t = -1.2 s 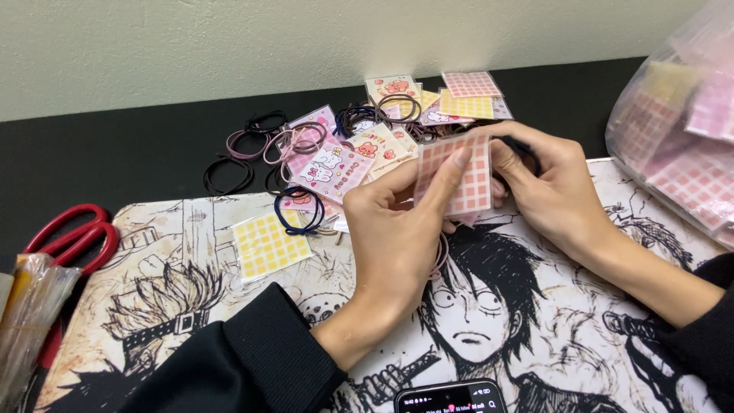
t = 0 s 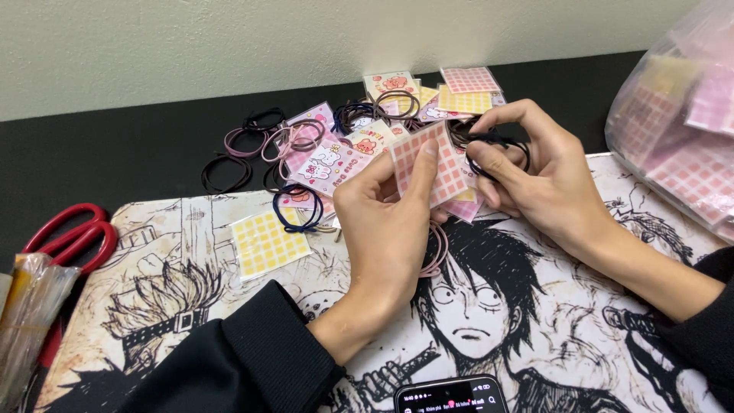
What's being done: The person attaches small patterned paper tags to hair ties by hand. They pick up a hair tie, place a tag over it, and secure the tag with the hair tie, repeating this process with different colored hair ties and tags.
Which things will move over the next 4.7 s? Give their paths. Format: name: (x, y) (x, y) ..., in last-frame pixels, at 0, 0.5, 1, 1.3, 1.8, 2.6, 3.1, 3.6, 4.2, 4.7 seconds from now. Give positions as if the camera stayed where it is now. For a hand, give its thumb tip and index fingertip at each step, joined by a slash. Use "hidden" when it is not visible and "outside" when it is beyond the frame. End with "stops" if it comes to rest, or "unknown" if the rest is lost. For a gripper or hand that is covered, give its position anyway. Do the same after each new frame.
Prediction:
pink checkered packet: (428, 165) (435, 184) (432, 175) (425, 163) (432, 169) (450, 169) (449, 178) (447, 169) (437, 167) (443, 165)
black hair tie: (499, 156) (497, 170) (507, 155) (498, 155) (508, 138) (492, 164) (490, 158) (490, 165) stops
left hand: (432, 148)/(439, 137) (444, 171)/(437, 126) (446, 161)/(433, 137) (449, 159)/(446, 145) (452, 165)/(441, 149) (463, 167)/(477, 160) (466, 169)/(475, 173) (456, 176)/(466, 155) (459, 179)/(436, 125) (458, 179)/(443, 134)
right hand: (472, 151)/(473, 135) (472, 158)/(476, 145) (481, 144)/(472, 129) (471, 165)/(476, 139) (485, 146)/(488, 124) (469, 163)/(475, 136) (467, 162)/(473, 138) (472, 161)/(472, 138) (489, 173)/(467, 147) (465, 178)/(468, 147)

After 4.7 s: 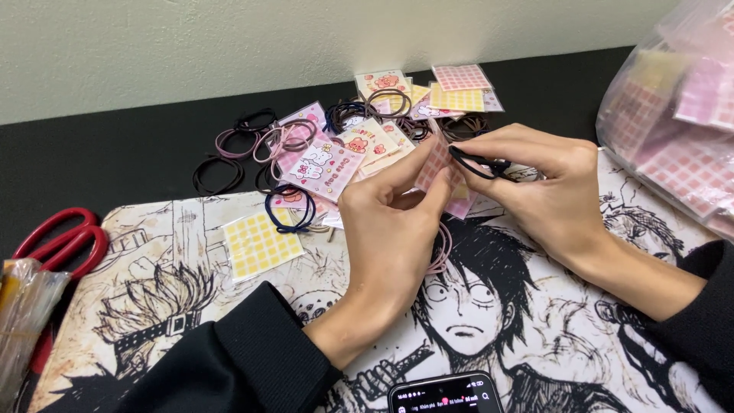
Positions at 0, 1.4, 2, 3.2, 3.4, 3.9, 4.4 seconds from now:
pink checkered packet: (435, 163) (439, 166) (458, 173) (409, 168) (410, 169) (427, 179) (435, 180)
black hair tie: (479, 163) (487, 162) (504, 145) (520, 124) (487, 191) (486, 155) (495, 146)
left hand: (449, 177)/(433, 131) (453, 179)/(440, 140) (455, 182)/(446, 141) (438, 160)/(433, 138) (442, 159)/(436, 141) (457, 173)/(447, 144) (463, 178)/(450, 145)
right hand: (457, 175)/(459, 144) (455, 169)/(464, 147) (468, 151)/(472, 134) (489, 131)/(493, 114) (473, 169)/(470, 159) (479, 162)/(469, 140) (468, 155)/(478, 139)

